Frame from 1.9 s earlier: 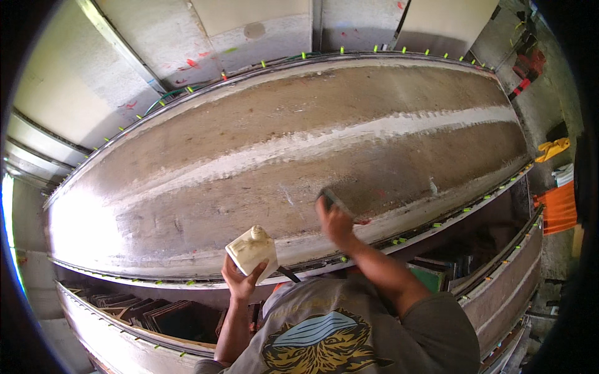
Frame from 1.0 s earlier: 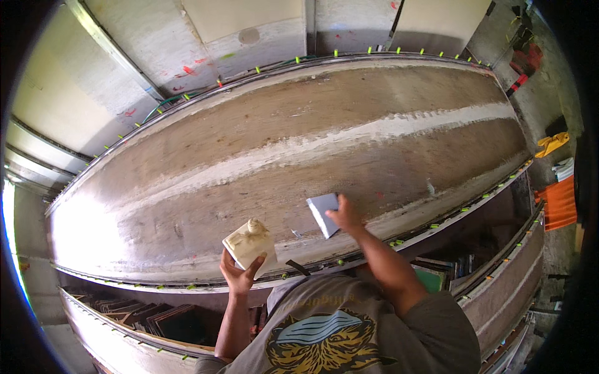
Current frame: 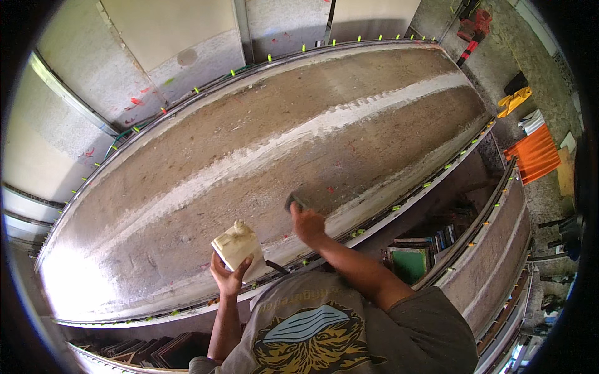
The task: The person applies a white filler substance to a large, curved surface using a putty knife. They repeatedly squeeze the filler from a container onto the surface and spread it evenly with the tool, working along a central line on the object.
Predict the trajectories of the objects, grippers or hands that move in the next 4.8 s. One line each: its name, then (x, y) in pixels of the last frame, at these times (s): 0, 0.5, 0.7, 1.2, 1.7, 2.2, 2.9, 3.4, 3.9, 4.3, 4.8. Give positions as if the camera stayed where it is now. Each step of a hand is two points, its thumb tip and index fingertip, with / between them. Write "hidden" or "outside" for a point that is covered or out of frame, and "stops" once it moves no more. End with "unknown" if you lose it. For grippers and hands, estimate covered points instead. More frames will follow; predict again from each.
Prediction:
cream plastic jug: (239, 248) (215, 264) (211, 270) (207, 271) (203, 263) (196, 268) (189, 278) (193, 281) (193, 286) (208, 267) (241, 257)
gray flat scraper: (295, 202) (300, 192) (244, 225) (283, 151) (296, 151) (243, 176) (204, 209) (234, 186) (245, 228) (321, 199) (328, 194)
left hand: (249, 258)/(231, 244) (226, 273)/(210, 262) (223, 278)/(207, 267) (219, 278)/(203, 268) (215, 271)/(200, 261) (207, 275)/(191, 265) (201, 285)/(186, 277) (203, 286)/(189, 279) (204, 292)/(189, 284) (220, 275)/(204, 264) (254, 267)/(236, 254)
right hand: (297, 215)/(296, 205) (305, 207)/(305, 197) (255, 234)/(256, 225) (282, 162)/(285, 151) (290, 160)/(294, 152) (245, 189)/(247, 181) (203, 209)/(210, 197) (232, 197)/(238, 192) (246, 228)/(255, 217) (320, 200)/(331, 190) (331, 192)/(343, 181)

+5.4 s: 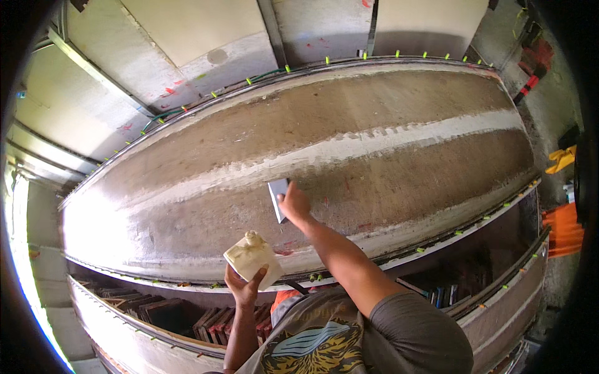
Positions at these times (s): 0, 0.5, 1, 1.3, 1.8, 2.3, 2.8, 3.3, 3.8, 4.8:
cream plastic jug: (252, 258) (261, 262) (253, 268) (257, 263) (283, 256) (310, 257) (318, 249) (364, 233) (400, 221) (390, 215)
gray flat scraper: (279, 197) (303, 197) (314, 217) (368, 207) (319, 198) (336, 202) (402, 192) (439, 192) (454, 198) (453, 201)
left hand: (263, 269)/(245, 255) (273, 272)/(256, 259) (265, 278)/(250, 264) (267, 273)/(253, 260) (296, 265)/(277, 252) (323, 264)/(302, 254) (334, 257)/(311, 246) (369, 248)/(350, 226) (400, 234)/(389, 216) (394, 226)/(384, 211)
right hand: (282, 196)/(294, 189) (309, 194)/(321, 186) (319, 214)/(333, 205) (366, 205)/(379, 197) (323, 195)/(336, 185) (341, 200)/(352, 188) (405, 190)/(415, 185) (441, 191)/(450, 187) (455, 198)/(464, 194) (455, 200)/(462, 198)

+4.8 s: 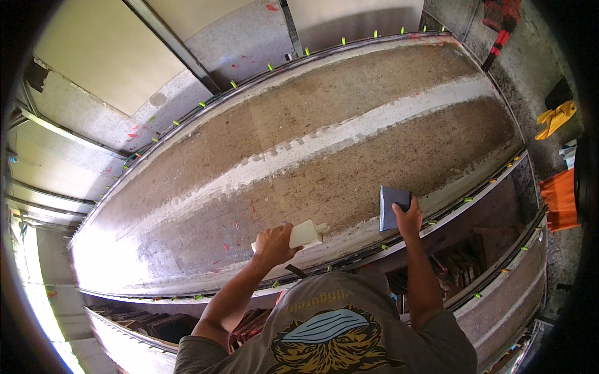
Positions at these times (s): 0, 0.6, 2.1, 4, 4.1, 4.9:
cream plastic jug: (296, 236) (299, 230) (276, 243) (213, 271) (212, 271) (204, 272)
gray flat scraper: (393, 207) (392, 206) (337, 190) (335, 185) (328, 188) (312, 205)
left hand: (301, 247)/(289, 232) (302, 242)/(291, 228) (280, 257)/(262, 241) (217, 281)/(206, 268) (216, 282)/(206, 269) (208, 282)/(199, 270)
right hand: (395, 206)/(407, 202) (395, 205)/(405, 202) (341, 199)/(348, 191) (338, 199)/(341, 187) (328, 204)/(331, 191) (312, 223)/(316, 211)

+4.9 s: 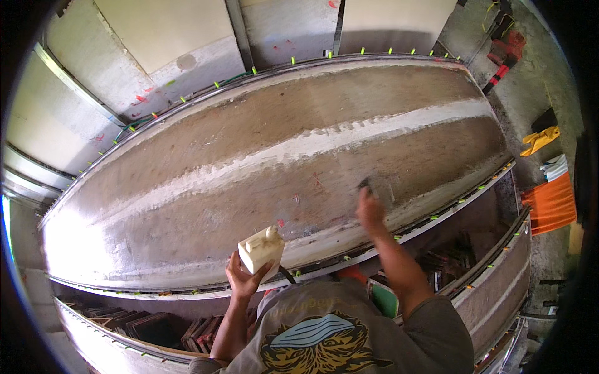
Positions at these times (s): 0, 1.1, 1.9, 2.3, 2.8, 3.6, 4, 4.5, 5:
cream plastic jug: (261, 252) (240, 255) (259, 246) (314, 223) (340, 226) (277, 235) (273, 243) (283, 242) (320, 220)
gray flat scraper: (364, 184) (354, 195) (338, 199) (390, 187) (418, 165) (350, 200) (293, 221) (383, 163) (371, 160)
left hand: (269, 263)/(251, 250) (251, 265)/(233, 253) (271, 254)/(251, 243) (326, 232)/(303, 220) (354, 232)/(330, 224) (292, 241)/(266, 235) (287, 249)/(264, 244) (297, 248)/(276, 244) (334, 227)/(311, 221)
right hand: (362, 202)/(367, 190) (349, 194)/(359, 186) (339, 199)/(355, 184) (392, 187)/(403, 171) (419, 169)/(426, 154) (354, 198)/(359, 181) (299, 219)/(298, 195) (380, 165)/(386, 145) (372, 158)/(381, 141)

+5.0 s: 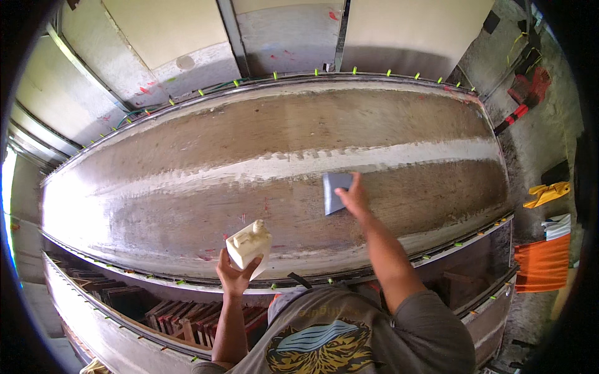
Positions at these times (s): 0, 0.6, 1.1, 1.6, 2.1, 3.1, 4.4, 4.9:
cream plastic jug: (249, 247) (363, 238) (378, 233) (369, 232) (365, 223) (317, 221) (277, 241) (260, 247)
gray flat scraper: (337, 192) (436, 219) (436, 223) (436, 223) (437, 224) (391, 215) (373, 195) (377, 190)
left hand: (259, 257)/(241, 246) (366, 251)/(352, 228) (379, 245)/(372, 227) (368, 244)/(363, 227) (365, 235)/(360, 217) (324, 229)/(304, 216) (283, 253)/(265, 239) (268, 258)/(251, 245)
right hand: (338, 190)/(353, 173) (436, 218)/(449, 206) (436, 223)/(451, 211) (437, 223)/(450, 212) (437, 223)/(452, 211) (385, 225)/(394, 213) (360, 198)/(364, 181) (365, 192)/(370, 178)

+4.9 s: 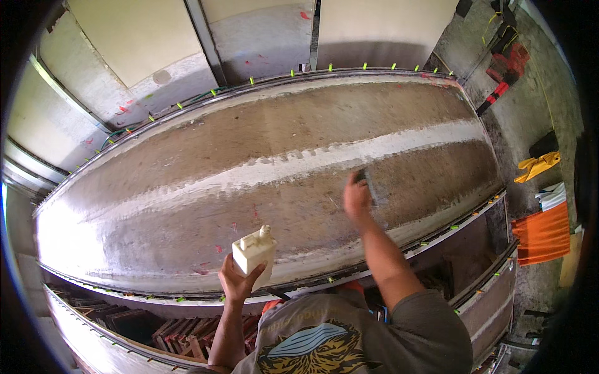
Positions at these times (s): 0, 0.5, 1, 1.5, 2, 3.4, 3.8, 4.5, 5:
cream plastic jug: (255, 254) (250, 254) (258, 254) (275, 247) (268, 255) (349, 231) (357, 230) (340, 229) (349, 234)
gray flat scraper: (365, 184) (303, 194) (315, 213) (412, 192) (332, 225) (422, 199) (404, 207) (360, 197) (412, 174)
left hand: (264, 264)/(245, 253) (261, 263)/(242, 252) (270, 263)/(250, 253) (285, 259)/(265, 249) (279, 265)/(260, 256) (361, 238)/(339, 231) (369, 239)/(347, 231) (352, 237)/(328, 230) (361, 242)/(339, 239)
right hand: (353, 187)/(357, 173) (310, 189)/(319, 172) (327, 207)/(335, 198) (414, 189)/(423, 178) (324, 236)/(324, 222) (426, 197)/(435, 184) (395, 214)/(397, 205) (362, 207)/(366, 194) (415, 172)/(423, 157)

